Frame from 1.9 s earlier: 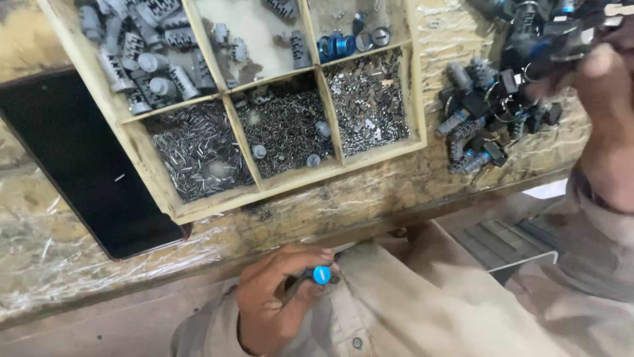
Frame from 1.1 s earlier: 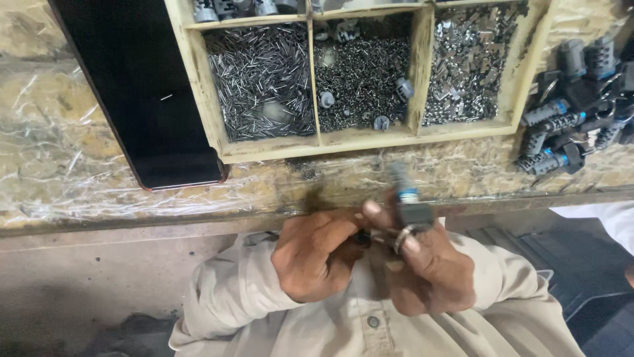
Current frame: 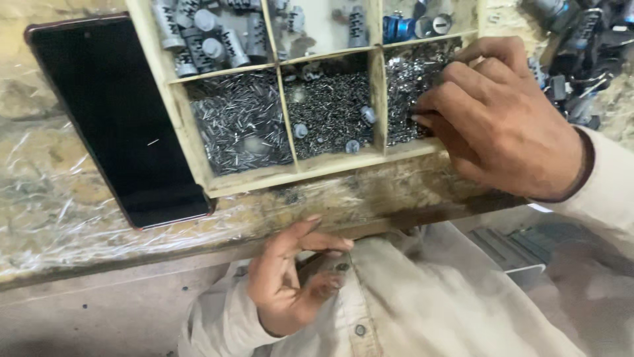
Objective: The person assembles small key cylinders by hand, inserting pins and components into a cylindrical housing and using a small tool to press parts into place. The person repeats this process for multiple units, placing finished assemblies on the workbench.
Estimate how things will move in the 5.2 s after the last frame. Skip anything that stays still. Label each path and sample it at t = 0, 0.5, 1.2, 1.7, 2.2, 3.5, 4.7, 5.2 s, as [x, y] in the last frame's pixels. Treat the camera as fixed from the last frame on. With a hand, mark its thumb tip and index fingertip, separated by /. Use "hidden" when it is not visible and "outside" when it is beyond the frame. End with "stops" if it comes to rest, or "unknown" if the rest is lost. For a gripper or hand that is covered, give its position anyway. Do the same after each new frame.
small metal lock component: hidden [376, 300] [333, 275] [331, 324] [334, 298] [354, 266] [302, 262] [328, 255]
left hand: [345, 275]/[313, 213] [369, 305]/[365, 283] [333, 268]/[339, 263] [323, 318]/[334, 318] [328, 295]/[332, 288] [347, 266]/[342, 260] [297, 260]/[300, 256] [322, 255]/[324, 247]
right hand: [451, 135]/[450, 117] [383, 297]/[377, 287] [392, 266]/[390, 224] [373, 230]/[371, 196] [397, 208]/[391, 199] [369, 262]/[367, 254] [308, 256]/[307, 241] [327, 245]/[345, 247]

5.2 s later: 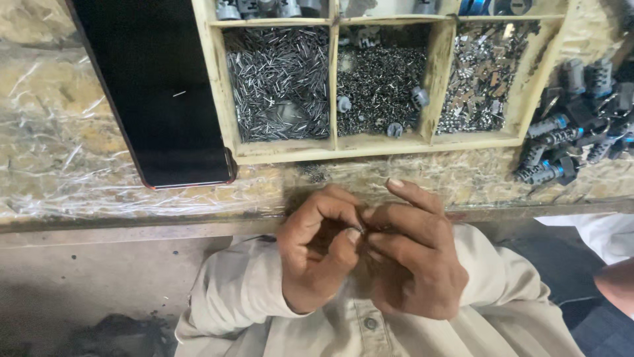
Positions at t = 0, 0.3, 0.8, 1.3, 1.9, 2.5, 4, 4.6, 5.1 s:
small metal lock component: [360, 230] [362, 233] [371, 234] [375, 236] [365, 228] [357, 252] [379, 257] [376, 256] [368, 269]
grey cylinder housing: hidden hidden hidden hidden hidden [396, 202] [387, 261] [392, 257] [380, 271]
thin metal pressing tool: hidden hidden hidden hidden hidden [443, 156] [382, 233] hidden hidden
left hand: [350, 230]/[352, 222] [350, 236]/[353, 229] [366, 240]/[365, 231] [363, 241]/[368, 234] [357, 232]/[362, 224] [351, 251]/[354, 246] [371, 260]/[365, 254] [369, 258]/[368, 254] [356, 277]/[354, 269]
right hand: [362, 220]/[385, 223] [381, 225]/[389, 230] [372, 235]/[396, 227] [381, 239]/[391, 227] [432, 0]/outside [397, 230]/[396, 206] [402, 269]/[399, 248] [397, 248]/[409, 232] [376, 271]/[396, 250]

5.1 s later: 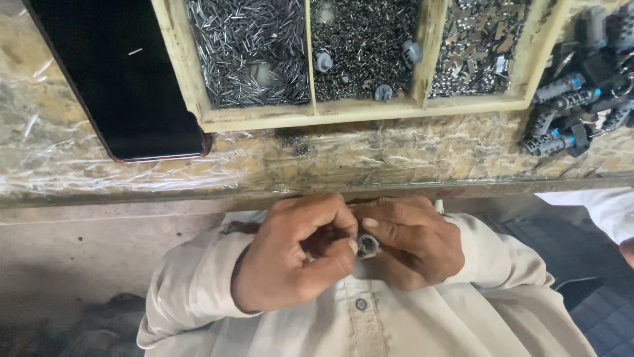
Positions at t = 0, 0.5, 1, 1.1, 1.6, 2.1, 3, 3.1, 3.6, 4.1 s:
grey cylinder housing: [368, 245] [375, 221] [364, 231] [358, 226] [356, 227] [364, 223] [354, 214] [351, 218] [362, 228] [353, 233]
blue cylinder cap: hidden hidden hidden hidden hidden hidden [363, 209] [356, 212] [367, 226] [357, 230]
thin metal pressing tool: hidden [371, 204] hidden hidden hidden hidden hidden hidden [429, 216] [564, 82]
left hand: [343, 250]/[341, 243] [378, 248]/[376, 214] [355, 235]/[362, 226] [355, 225]/[360, 215] [353, 229]/[356, 220] [357, 230]/[363, 219] [347, 208]/[347, 195] [328, 215]/[349, 184] [361, 240]/[369, 221] [360, 238]/[361, 215]
right hand: [365, 245]/[384, 222] [379, 228]/[383, 221] outside outside outside outside [376, 212]/[388, 188] [372, 215]/[386, 195] [410, 265]/[414, 227] [573, 103]/[602, 91]

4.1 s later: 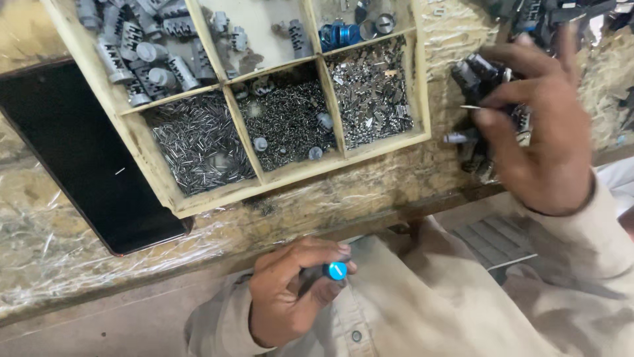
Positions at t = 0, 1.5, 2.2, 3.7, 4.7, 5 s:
small metal lock component: hidden hidden hidden [326, 272] [341, 262] [338, 266]
left hand: [341, 278]/[338, 256] [334, 282]/[245, 209] [338, 276]/[316, 230] [318, 271]/[316, 262] [331, 266]/[336, 262] [328, 269]/[334, 266]
right hand: [486, 121]/[502, 108] [374, 95]/[354, 64] [419, 128]/[401, 117] [384, 269]/[376, 262] [355, 251]/[354, 251] [350, 255]/[351, 253]

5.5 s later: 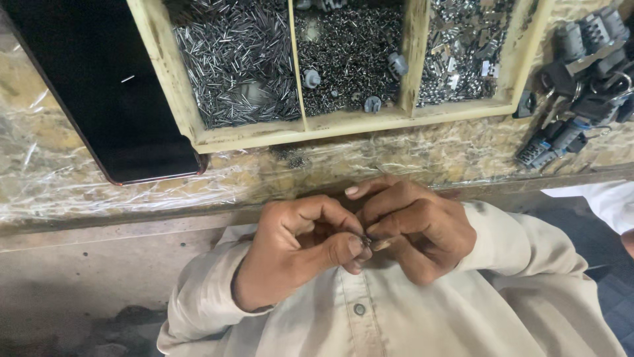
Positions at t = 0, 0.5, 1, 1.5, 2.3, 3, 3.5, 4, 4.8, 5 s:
small metal lock component: [366, 241] [362, 234] [341, 226] [341, 230] [341, 221] [349, 222] [357, 224] [356, 229] [343, 224] [341, 224]
left hand: [356, 240]/[359, 237] [354, 238]/[354, 230] [330, 226]/[337, 219] [336, 234]/[340, 227] [332, 222]/[337, 218] [340, 220]/[342, 215] [351, 227]/[348, 219] [352, 234]/[355, 224] [334, 228]/[338, 220] [329, 230]/[333, 221]
right hand: [385, 226]/[385, 226] [387, 231]/[383, 224] [347, 191]/[337, 120] [318, 113]/[301, 88] [291, 122]/[257, 100] [378, 209]/[381, 210] [360, 223]/[374, 210] [375, 235]/[386, 224] outside outside

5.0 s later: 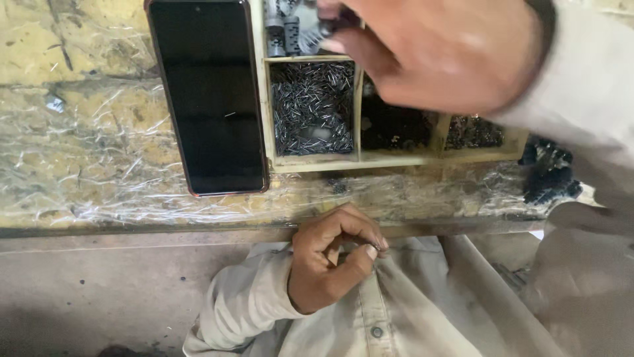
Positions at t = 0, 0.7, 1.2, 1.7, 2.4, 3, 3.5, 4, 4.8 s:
small metal lock component: [375, 248] [376, 250] [380, 268] [390, 272] hidden hidden hidden hidden hidden
grey cylinder housing: [332, 25] [391, 237] [399, 255] [397, 278] [401, 271] [387, 318] [397, 280] [370, 231] [404, 286]
blue cylinder cap: hidden hidden hidden hidden hidden hidden hidden [394, 232] [393, 257]
left hand: [364, 253]/[368, 245] [368, 253]/[371, 244] [372, 266]/[377, 262] [379, 272]/[380, 264] [387, 270]/[384, 258] [380, 309]/[391, 291] [390, 284]/[390, 276] [360, 246]/[367, 237] [415, 295]/[412, 254]
right hand: [363, 60]/[354, 29] [410, 257]/[411, 224] [406, 259]/[401, 237] [400, 271]/[408, 257] [412, 260]/[422, 261] [509, 142]/[499, 121] [505, 0]/outside [414, 233]/[414, 209] [417, 294]/[425, 291]

